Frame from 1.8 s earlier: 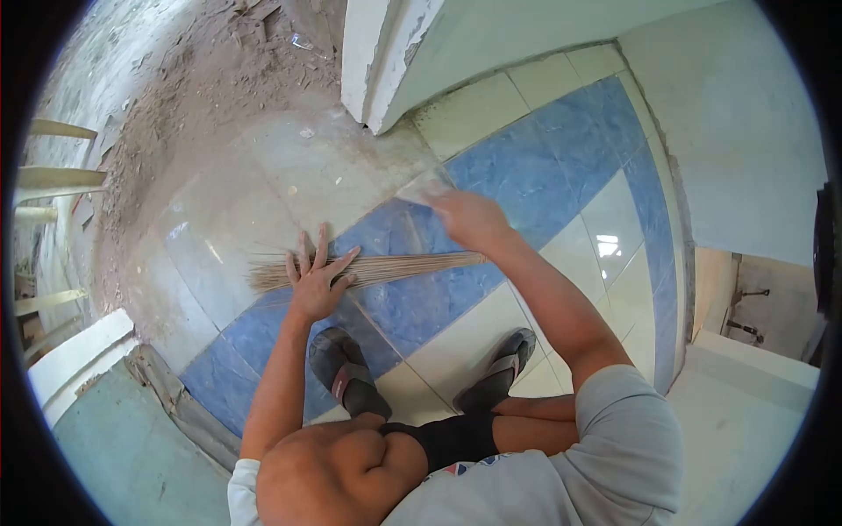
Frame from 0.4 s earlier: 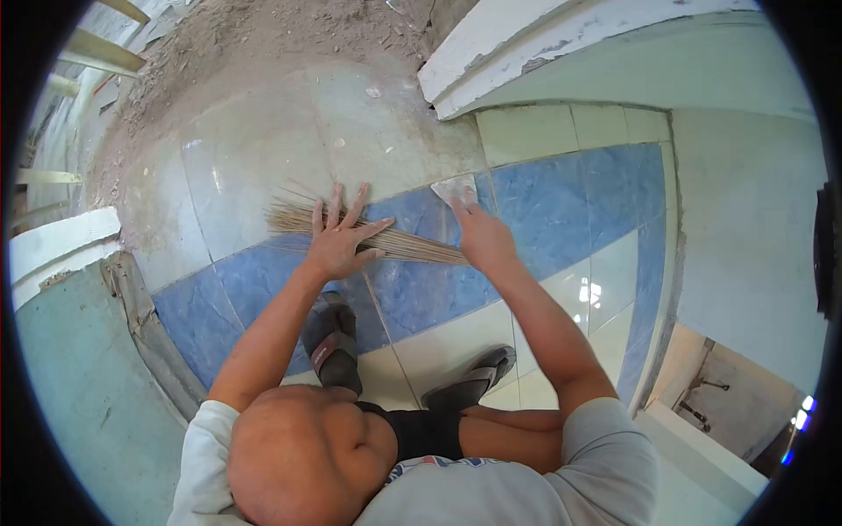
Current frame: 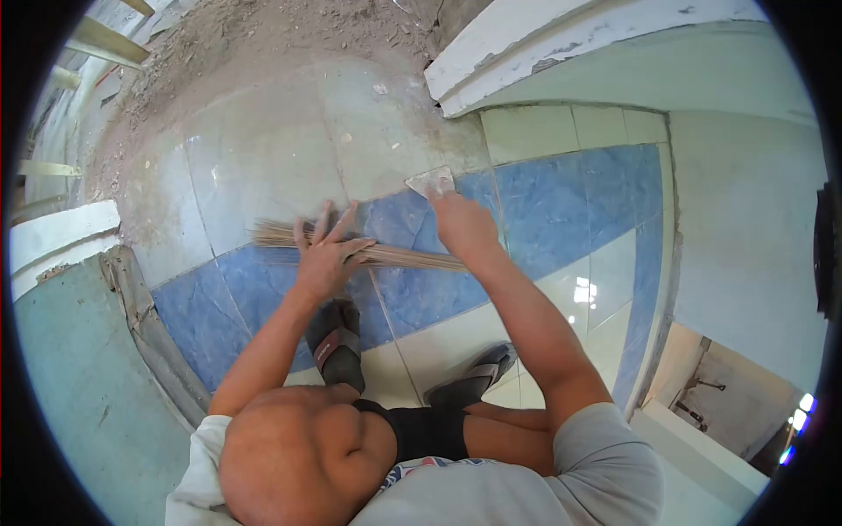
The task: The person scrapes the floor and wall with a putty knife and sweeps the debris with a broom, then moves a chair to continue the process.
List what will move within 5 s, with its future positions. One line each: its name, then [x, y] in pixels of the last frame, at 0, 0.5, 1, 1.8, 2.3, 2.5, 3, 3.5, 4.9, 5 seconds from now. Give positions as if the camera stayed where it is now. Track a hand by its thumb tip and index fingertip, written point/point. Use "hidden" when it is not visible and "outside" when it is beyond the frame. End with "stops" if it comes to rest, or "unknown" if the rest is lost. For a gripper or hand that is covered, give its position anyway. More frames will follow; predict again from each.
putty knife with wooden handle: [435, 187] [431, 174] [425, 119] [427, 140] [428, 165] [430, 155] [422, 152] [412, 122] [402, 137] [400, 113]
left hand: [358, 261]/[369, 242] [271, 247]/[259, 225] [237, 252]/[222, 229] [239, 254]/[223, 229] unknown
right hand: [448, 204]/[433, 188] [440, 186]/[436, 184] [435, 136]/[432, 135] [447, 164]/[428, 147] [449, 193]/[424, 170] [447, 177]/[426, 153] [434, 184]/[413, 162] [420, 138]/[410, 125] [406, 143]/[402, 139] [405, 124]/[401, 123]

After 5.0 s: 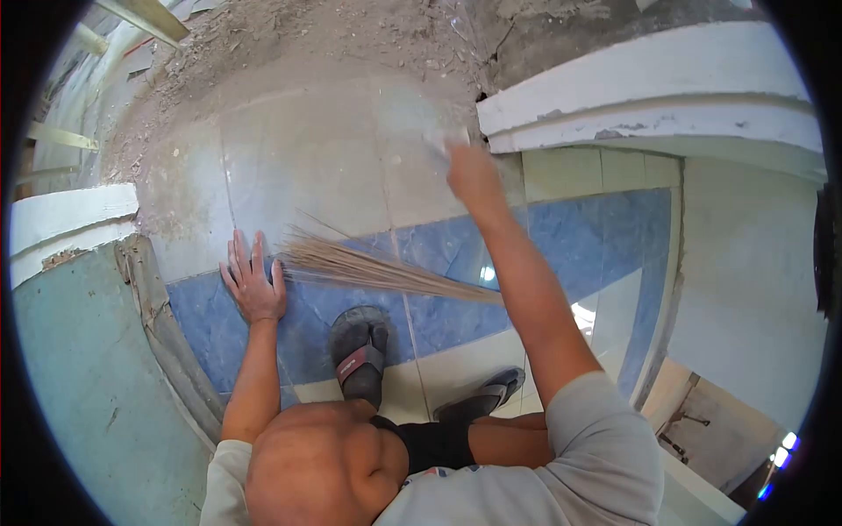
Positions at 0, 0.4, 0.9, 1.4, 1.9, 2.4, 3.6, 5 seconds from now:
putty knife with wooden handle: [451, 143] [451, 156] [443, 121] [455, 106] [453, 87] [451, 109] [421, 212] [409, 151]
right hand: [455, 155]/[450, 153] [456, 156]/[453, 159] [449, 128]/[449, 129] [462, 120]/[454, 108] [459, 102]/[457, 103] [451, 119]/[450, 118] [414, 232]/[416, 213] [404, 172]/[393, 147]

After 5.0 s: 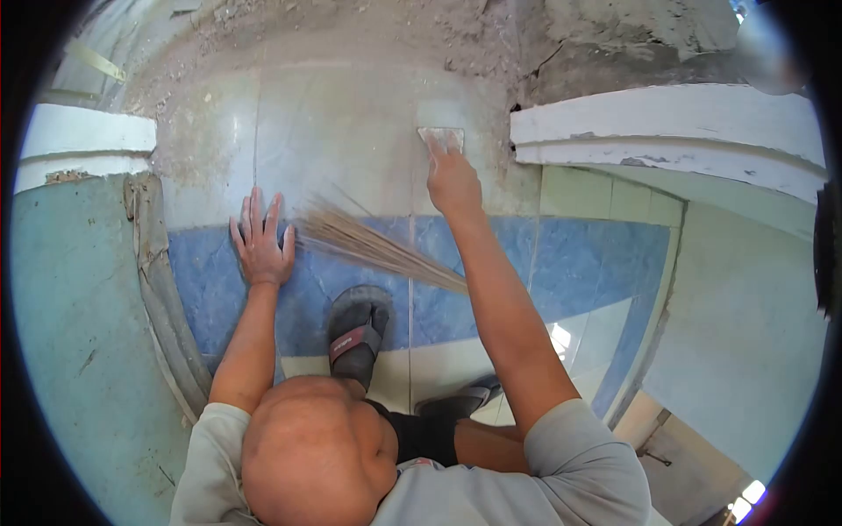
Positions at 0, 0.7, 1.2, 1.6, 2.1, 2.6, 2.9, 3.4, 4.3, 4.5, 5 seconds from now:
putty knife with wooden handle: [443, 143] [485, 238] [469, 242] [466, 223] [439, 112] [390, 223] [379, 78] [386, 181] [391, 171] [397, 97] [379, 132]
left hand: [288, 225]/[276, 191] [409, 261]/[408, 280] [423, 275]/[428, 251] [268, 225]/[263, 217] [242, 232]/[223, 212] stops
right hand: [435, 162]/[429, 136] [475, 251]/[463, 229] [455, 255]/[448, 240] [462, 248]/[465, 216] [437, 126]/[436, 122] [382, 237]/[380, 212] [374, 80]/[379, 94] [378, 198]/[380, 174] [383, 184]/[400, 162] [387, 108]/[401, 92] [369, 148]/[388, 125]

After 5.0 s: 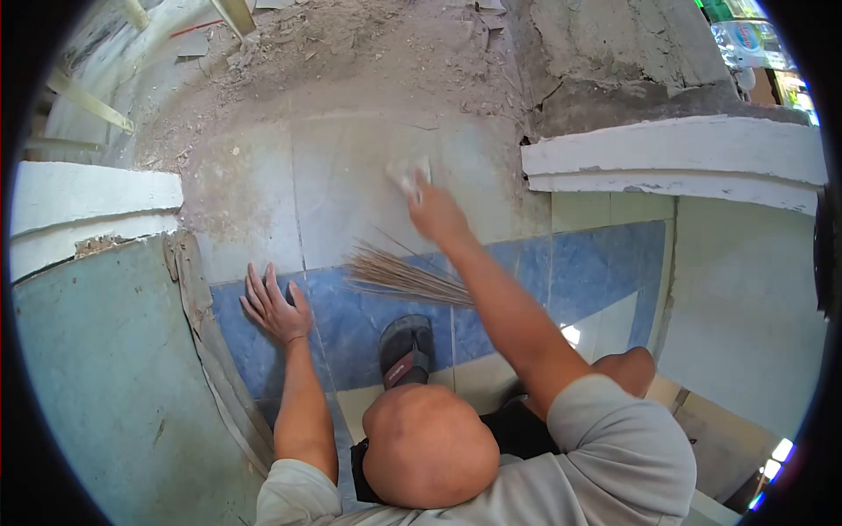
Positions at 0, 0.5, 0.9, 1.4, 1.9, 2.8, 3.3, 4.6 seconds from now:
putty knife with wooden handle: [413, 179] [427, 182] [384, 184] [370, 218] [419, 245] [510, 150] [314, 174] [190, 220]
stick hand broom: [434, 285] [434, 285] [434, 285] [434, 285] [434, 285] [440, 274] [379, 319] [320, 332]
left hand: [289, 284]/[268, 264] [289, 283]/[268, 264] [289, 284]/[267, 264] [289, 283]/[267, 263] [291, 284]/[269, 265] [436, 286]/[433, 278] [351, 362]/[339, 355] [318, 378]/[301, 378]
right hand: [408, 195]/[419, 171] [426, 193]/[431, 174] [386, 200]/[389, 175] [375, 237]/[371, 214] [421, 262]/[418, 238] [522, 183]/[508, 133] [350, 185]/[318, 185] [212, 215]/[206, 226]

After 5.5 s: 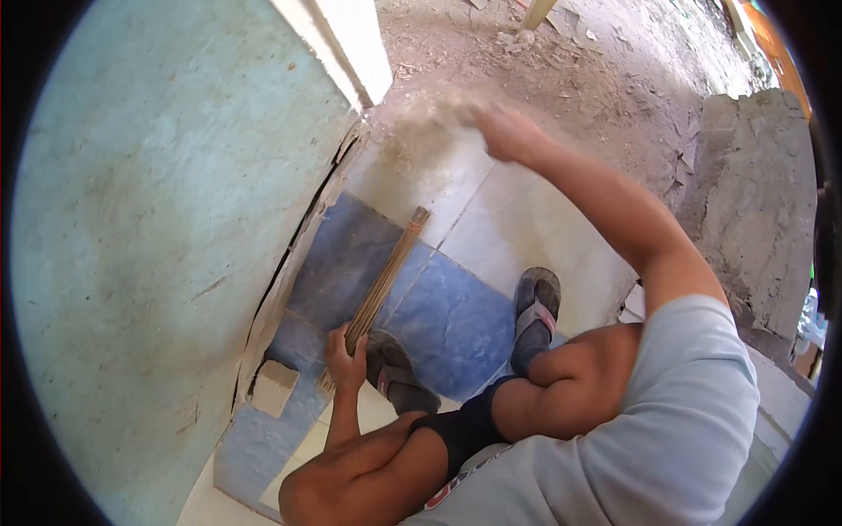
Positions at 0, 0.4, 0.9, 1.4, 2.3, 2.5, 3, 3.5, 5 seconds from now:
putty knife with wooden handle: [460, 113] [487, 138] [448, 101] [453, 165] [431, 166] [493, 164] [583, 163] [595, 163] [578, 195]
stick hand broom: [376, 295] [376, 290] [375, 290] [375, 305] [417, 351] [405, 349] [400, 335] [402, 323] [376, 301]
left hand: [364, 336]/[348, 324] [362, 337]/[347, 325] [362, 334]/[348, 325] [357, 343]/[348, 332] [369, 384]/[364, 371] [367, 383]/[363, 369] [368, 375]/[361, 362] [371, 356]/[363, 342] [350, 328]/[339, 305]
right hand: [498, 139]/[463, 121] [513, 158]/[485, 148] [475, 120]/[444, 117] [491, 183]/[457, 180] [467, 202]/[432, 179] [521, 198]/[492, 168] [603, 194]/[578, 165] [612, 182]/[612, 187] [632, 81]/[629, 76]

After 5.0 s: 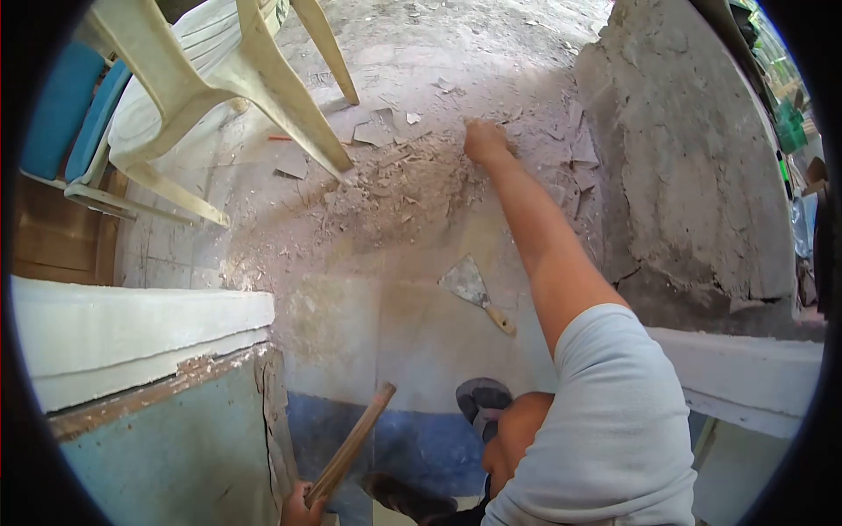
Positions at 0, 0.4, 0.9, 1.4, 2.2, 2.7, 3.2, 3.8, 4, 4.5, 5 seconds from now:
stick hand broom: [338, 464] [342, 469] [333, 469] [345, 466] [376, 465] [379, 459] [370, 467] [368, 469] [370, 477] [370, 473] [397, 270]
small dark piece of scrap: [470, 122] [456, 120] [616, 52] hidden hidden hidden hidden hidden hidden hidden hidden
dusty metal fork: hidden hidden hidden hidden hidden [570, 203] [527, 232] [792, 111] hidden hidden hidden
left hand: [323, 490]/[310, 477] [331, 485]/[320, 473] [328, 483]/[316, 469] [327, 498]/[314, 484] [337, 494]/[335, 479] [352, 485]/[343, 469] [351, 491]/[340, 476] [343, 498]/[329, 481] [342, 503]/[330, 486] [362, 490]/[356, 473] [306, 499]/[291, 479]
right hand: [472, 134]/[469, 129] [453, 127]/[452, 127] [608, 54]/[602, 45] [471, 303]/[462, 273] [522, 231]/[520, 227] [566, 190]/[576, 185] [536, 245]/[531, 230] [783, 124]/[787, 105] unknown

